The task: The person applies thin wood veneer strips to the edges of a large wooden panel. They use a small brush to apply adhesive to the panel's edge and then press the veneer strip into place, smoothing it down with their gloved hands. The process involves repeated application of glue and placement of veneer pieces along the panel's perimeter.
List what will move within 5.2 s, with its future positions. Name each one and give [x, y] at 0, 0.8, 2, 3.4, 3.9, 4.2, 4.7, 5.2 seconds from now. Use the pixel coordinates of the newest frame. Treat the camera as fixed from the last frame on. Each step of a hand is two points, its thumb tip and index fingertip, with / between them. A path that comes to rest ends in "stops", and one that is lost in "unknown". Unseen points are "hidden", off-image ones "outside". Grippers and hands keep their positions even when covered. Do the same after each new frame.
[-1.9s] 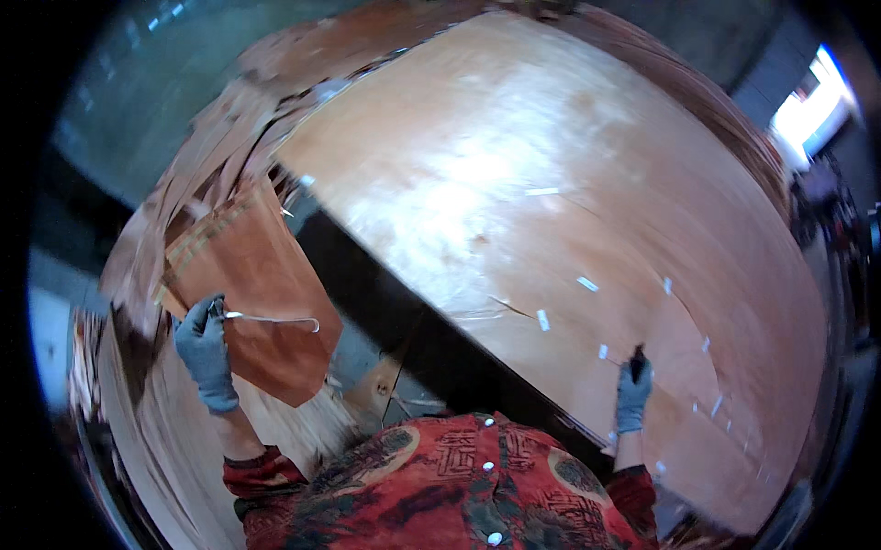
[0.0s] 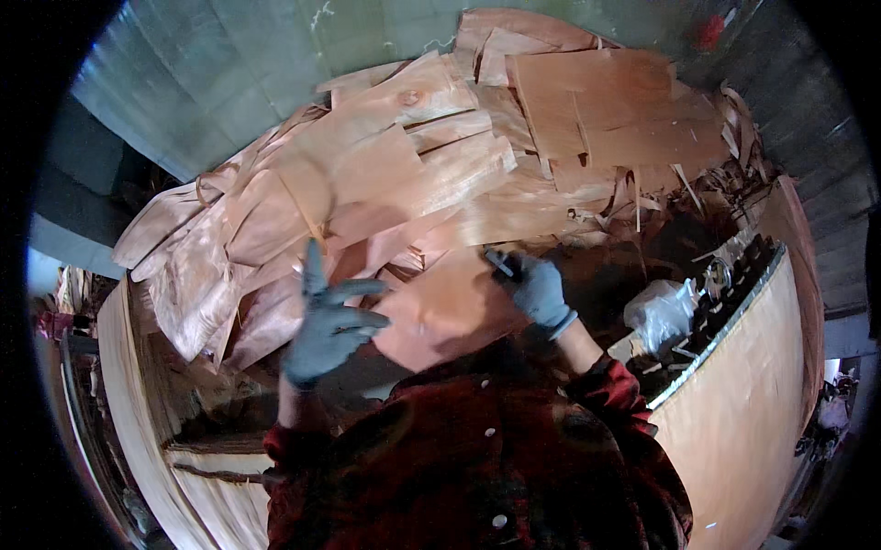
long white paper tape strip: [299, 268] hidden [683, 142] [783, 180] [816, 251] [820, 263] [822, 304] [820, 369]
dark utility knife: [501, 263] [514, 126] [747, 354] [788, 305] stops
left hand: [369, 335]/[379, 325] [316, 208]/[323, 193] [679, 117]/[679, 120] [786, 178]/[785, 179] [818, 247]/[816, 251] [822, 263]/[821, 267] [825, 308]/[824, 312] [821, 366]/[819, 369]
right hand: [491, 278]/[503, 266] [505, 143]/[512, 145] [728, 369]/[730, 378] [774, 304]/[778, 314] [800, 274]/[804, 282] [819, 262]/[822, 271] [823, 306]/[822, 311] [820, 365]/[819, 366]

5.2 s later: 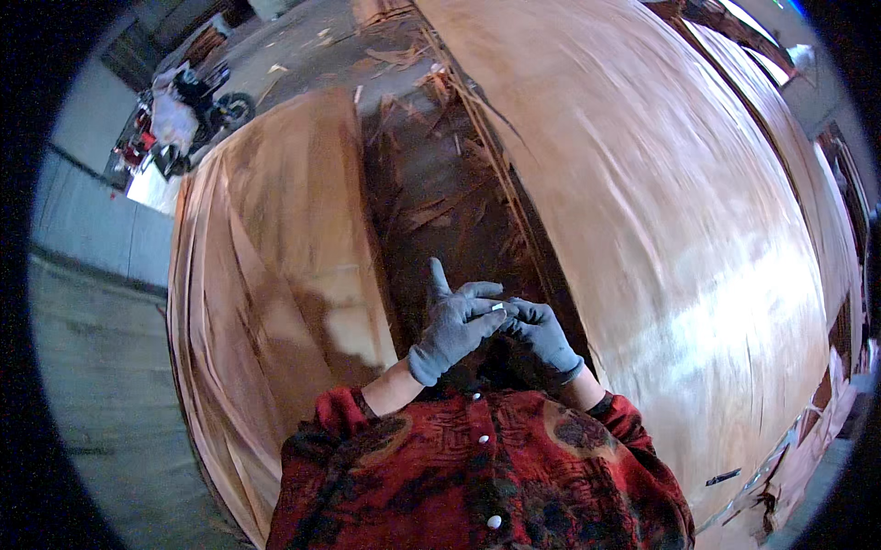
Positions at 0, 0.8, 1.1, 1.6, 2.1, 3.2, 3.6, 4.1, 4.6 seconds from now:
long white paper tape strip: [500, 308] [494, 127] [486, 91] [484, 79] [478, 87] [501, 171] [504, 148] [497, 114] [505, 119]
left hand: [503, 320]/[505, 309] [502, 107]/[501, 117] [483, 68]/[489, 73] [474, 52]/[481, 58] [481, 83]/[489, 82] [493, 111]/[485, 111] [478, 105]/[478, 95] [476, 99]/[474, 83] [480, 91]/[478, 82]
right hand: [502, 323]/[494, 319] [503, 123]/[492, 129] [500, 99]/[490, 105] [484, 98]/[487, 91] [495, 128]/[520, 119] [495, 174]/[491, 177] [499, 149]/[499, 152] [494, 116]/[490, 125] [498, 120]/[498, 126]

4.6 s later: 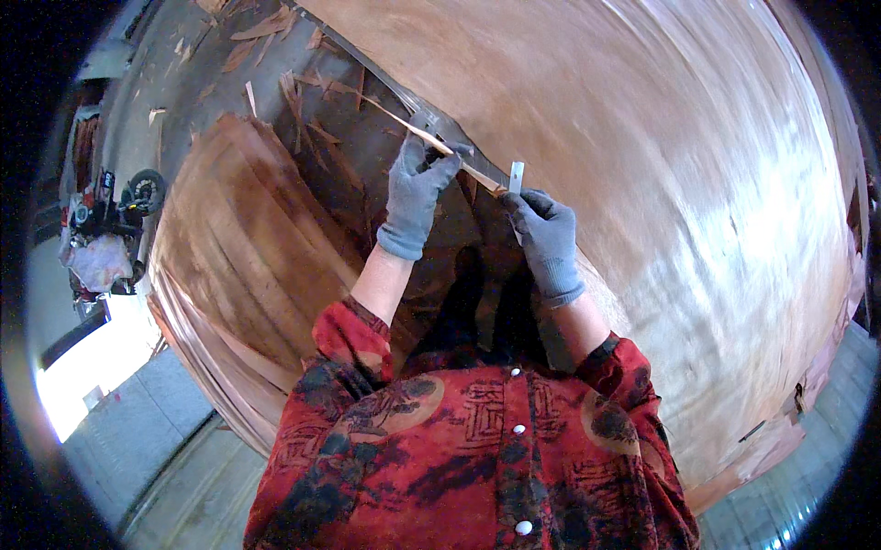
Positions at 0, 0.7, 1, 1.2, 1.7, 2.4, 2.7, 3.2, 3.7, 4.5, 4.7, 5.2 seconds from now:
long white paper tape strip: [516, 183] [511, 192] [502, 172] [509, 164] [517, 166] [510, 172] [494, 193] [504, 180] [502, 158] [495, 158] [495, 157] [529, 140]
long split veneer edge strip: [476, 175] [478, 173] [477, 166] [479, 161] [479, 158] [490, 194] [486, 205] [467, 179] [473, 154] [473, 155] [475, 155] [485, 167]
short pointed veneer splinter: [424, 136] [419, 142] [423, 140] [436, 137] [445, 130] [408, 151] [402, 167] hidden hidden hidden hidden hidden
left hand: [457, 154]/[440, 122] [452, 150]/[448, 140] [459, 149]/[453, 132] [469, 142]/[443, 110] [472, 141]/[422, 94] [457, 156]/[372, 88] [451, 171]/[361, 94] [431, 163]/[342, 124] [437, 143]/[361, 118] [460, 140]/[399, 101] [466, 139]/[420, 96] [468, 139]/[433, 95]
right hand: [509, 198]/[507, 196] [510, 205]/[509, 195] [498, 186]/[496, 188] [503, 171]/[501, 177] [514, 179]/[503, 184] [511, 186]/[503, 194] [497, 208]/[494, 214] [495, 203]/[501, 204] [499, 173]/[512, 173] [499, 171]/[506, 171] [498, 169]/[506, 169] [530, 150]/[525, 161]

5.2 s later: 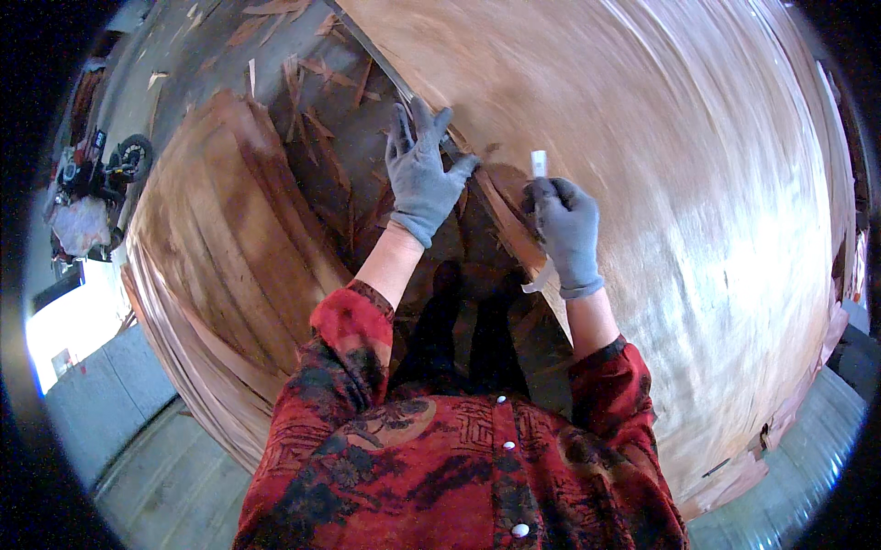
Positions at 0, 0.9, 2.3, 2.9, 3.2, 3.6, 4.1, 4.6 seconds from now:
long white paper tape strip: [540, 170] [483, 138] [720, 302] [664, 314] [708, 417] [656, 391] [649, 388] [635, 377]
long split veneer edge strip: [489, 192] [499, 199] [504, 215] [571, 292] [524, 241] [530, 251] [533, 245] [537, 249]
left hand: [475, 159]/[446, 108] [474, 152]/[427, 101] [467, 153]/[476, 124] [571, 231]/[581, 158] [494, 219]/[508, 169] [505, 218]/[556, 180] [507, 205]/[546, 159] [517, 205]/[551, 154]
right hand: [539, 181]/[531, 191] [493, 140]/[498, 139] [782, 284]/[777, 259] [710, 343]/[705, 319] [753, 429]/[755, 403] [707, 393]/[699, 377] [701, 386]/[697, 366] [676, 369]/[674, 356]

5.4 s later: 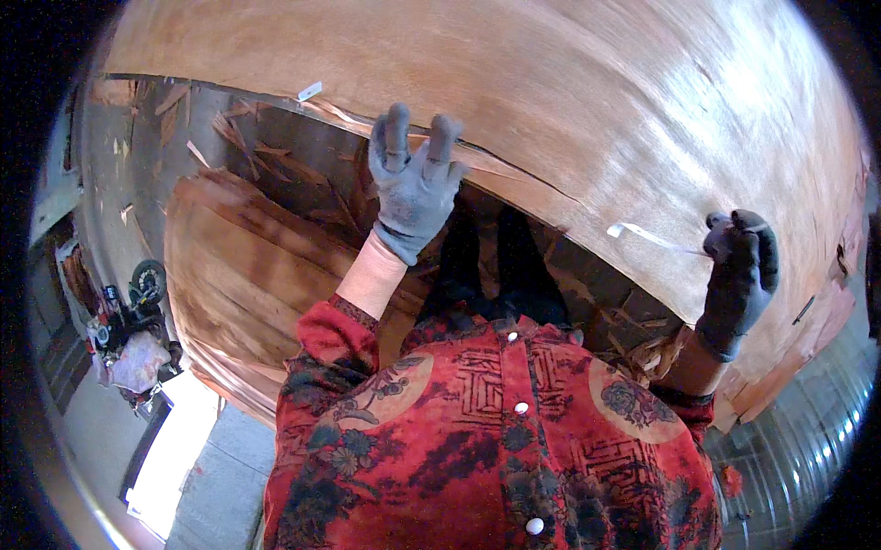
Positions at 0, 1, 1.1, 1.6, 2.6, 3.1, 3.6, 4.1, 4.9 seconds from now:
long white paper tape strip: [668, 243] [682, 226] [682, 227] [668, 221] [452, 118] [527, 163] [525, 146] [627, 150] [695, 245]
long split veneer edge strip: [475, 164] [415, 143] [414, 142] [437, 150] [448, 153] [448, 159] [456, 152] [465, 157] [469, 163]
left hand: [462, 162]/[430, 112] [414, 169]/[344, 157] [414, 167]/[345, 154] [429, 167]/[372, 144] [425, 168]/[358, 137] [411, 162]/[336, 144] [443, 158]/[406, 113] [444, 149]/[408, 111] [482, 205]/[446, 164]
right hand: [756, 235]/[745, 217] [773, 209]/[767, 159] [774, 209]/[766, 158] [767, 188]/[749, 137] [439, 122]/[436, 115] [414, 120]/[423, 107] [438, 101]/[454, 91] [660, 92]/[639, 85] [747, 211]/[725, 203]

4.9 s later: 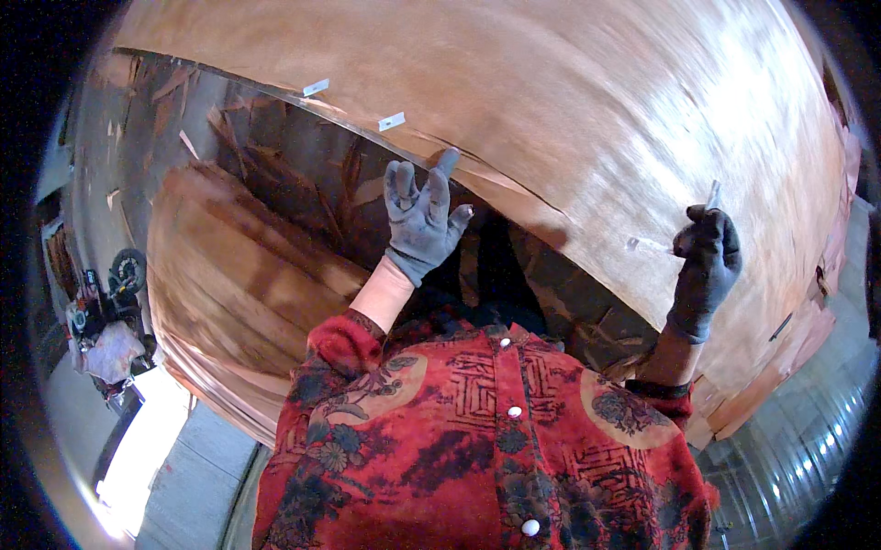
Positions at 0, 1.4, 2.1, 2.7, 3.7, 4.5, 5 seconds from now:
long white paper tape strip: [668, 247] hidden [552, 245] [538, 196] [585, 283] [653, 375] [673, 388]
left hand: [467, 206]/[437, 163] [496, 208]/[487, 158] [502, 250]/[507, 206] [507, 248]/[515, 207] [512, 232]/[536, 195] [633, 333]/[667, 304] [648, 324]/[681, 303]
right hand: [718, 215]/[697, 209] [510, 161]/[531, 160] [555, 254]/[552, 249] [539, 203]/[533, 212] [588, 279]/[579, 290] [660, 370]/[655, 365] [679, 384]/[675, 378]

